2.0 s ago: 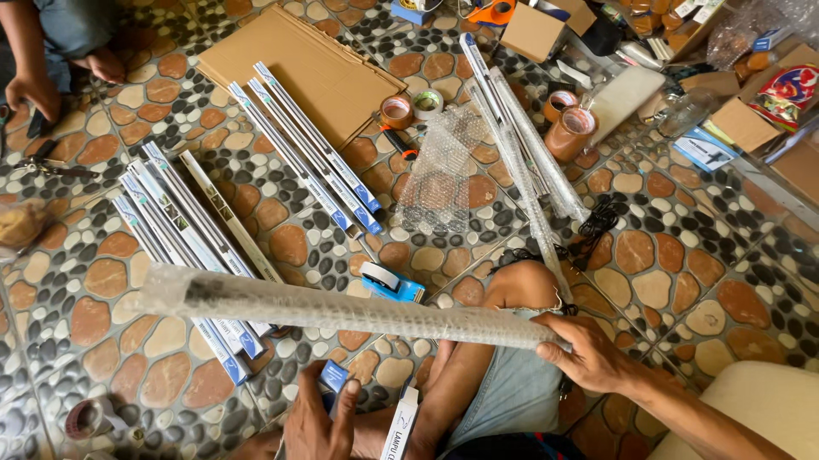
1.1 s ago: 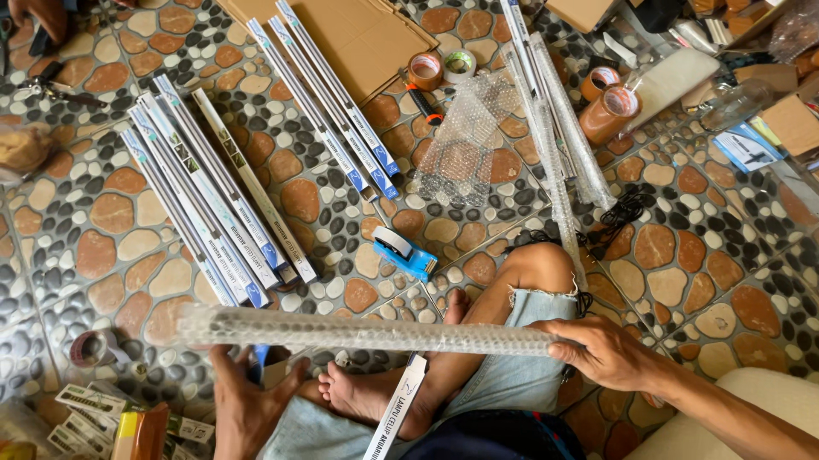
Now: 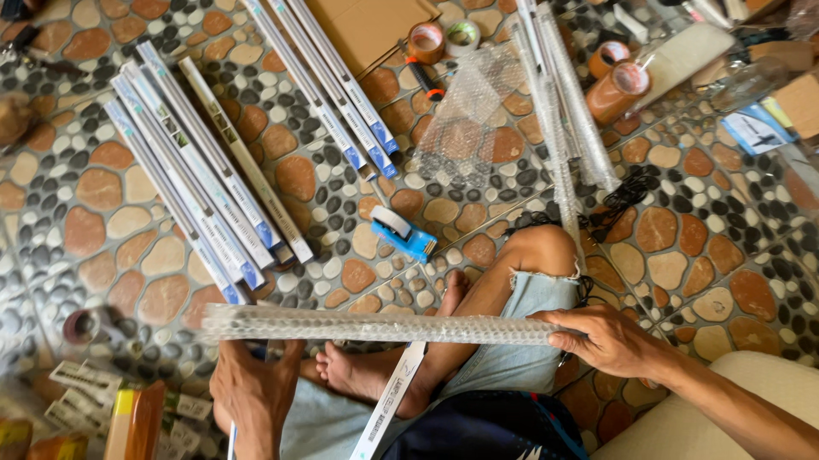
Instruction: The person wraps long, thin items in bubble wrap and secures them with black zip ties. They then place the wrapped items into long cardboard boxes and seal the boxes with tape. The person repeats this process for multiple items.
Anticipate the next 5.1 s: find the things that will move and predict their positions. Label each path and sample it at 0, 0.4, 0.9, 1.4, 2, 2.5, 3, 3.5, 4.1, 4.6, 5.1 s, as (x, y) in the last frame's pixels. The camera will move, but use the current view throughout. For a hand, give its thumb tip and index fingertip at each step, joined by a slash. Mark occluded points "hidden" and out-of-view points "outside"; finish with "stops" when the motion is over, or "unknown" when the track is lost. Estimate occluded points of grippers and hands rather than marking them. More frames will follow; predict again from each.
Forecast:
bubble-wrapped tube lamp with black cord: (386, 327) (439, 346) (464, 377) (464, 385) (437, 351) (438, 357) (464, 376) (456, 366) (444, 383) (457, 401) (397, 329)
long white and blue lamp box: (234, 434) hidden hidden hidden hidden hidden outside outside outside hidden hidden
bubble-wrapped tube lamp with black cord: (554, 147) (554, 147) (554, 147) (505, 193) (526, 167) (523, 183) (523, 183) (523, 183) (523, 183) (517, 186) (524, 182)
left hand: (300, 342)/(246, 337) (308, 382)/(285, 347) (422, 432)/(417, 436) (410, 437)/(405, 429) (428, 412)/(399, 404) (429, 414)/(401, 407) (454, 432)/(429, 415) (448, 422)/(423, 407) (435, 440)/(411, 417) outside/(416, 451) (356, 357)/(324, 353)
right hand: (554, 345)/(528, 325) (594, 346)/(584, 351) (498, 371)/(520, 358) (520, 298)/(523, 307) (564, 296)/(570, 257) (568, 307)/(559, 297) (563, 353)/(568, 314) (584, 320)/(574, 312) (594, 312)/(595, 310) (584, 285)/(579, 291) (574, 299)/(562, 295)

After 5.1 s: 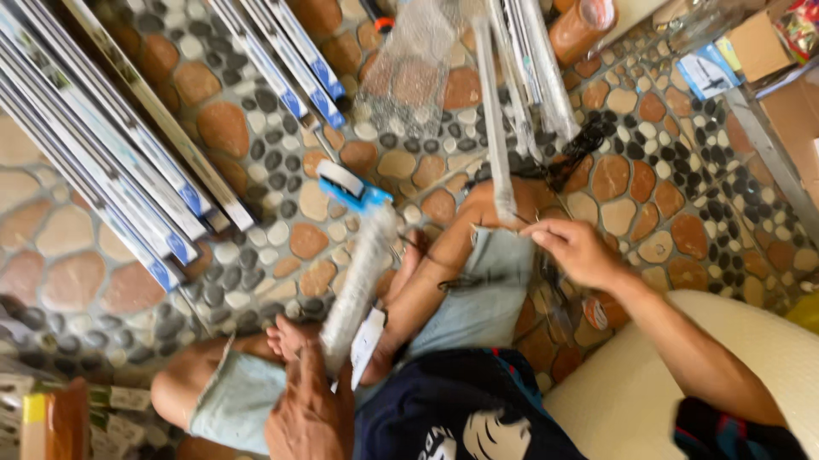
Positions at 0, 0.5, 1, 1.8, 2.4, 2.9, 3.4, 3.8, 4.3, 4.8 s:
bubble-wrapped tube lamp with black cord: (357, 287) (365, 296) (392, 287) (421, 314) (398, 344) (422, 319) (413, 324) (413, 355) (421, 318) (405, 364)
long white and blue lamp box: hidden hidden (296, 443) (351, 412) (351, 412) (318, 459) outside outside outside outside
long white and blue lamp box: (363, 348) (363, 348) (363, 348) (363, 348) (363, 348) (363, 348) (282, 428) (320, 394) stops
bubble-wrapped tube lamp with black cord: (493, 119) (489, 122) (504, 110) (503, 107) (513, 107) (512, 119) stops
left hand: (315, 319)/(279, 317) (366, 367)/(334, 369) (385, 355)/(354, 351) (515, 245)/(515, 235) (477, 316)/(474, 287) (432, 394)/(414, 373) (405, 379)/(372, 358) (389, 428)/(367, 401) (390, 402)/(363, 372) (428, 403)/(388, 338)
right hand: (541, 247)/(529, 242) (560, 207)/(553, 201) (570, 188)/(567, 183) (558, 193)/(555, 186) (547, 222)/(534, 207) (436, 229)/(437, 206) (507, 266)/(488, 217) (551, 267)/(556, 280) (588, 244)/(577, 237) (428, 322)/(406, 323)

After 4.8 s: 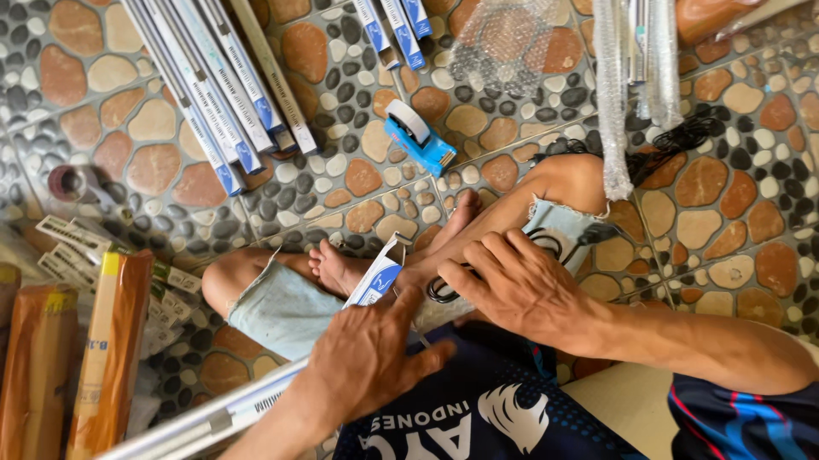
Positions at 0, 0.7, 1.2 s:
long white and blue lamp box: (211, 419) (145, 424) (135, 397)
left hand: (450, 353)/(424, 283) (405, 357)/(389, 315) (391, 330)/(391, 322)
right hand: (470, 274)/(448, 268) (438, 303)/(437, 307) (427, 313)/(371, 307)

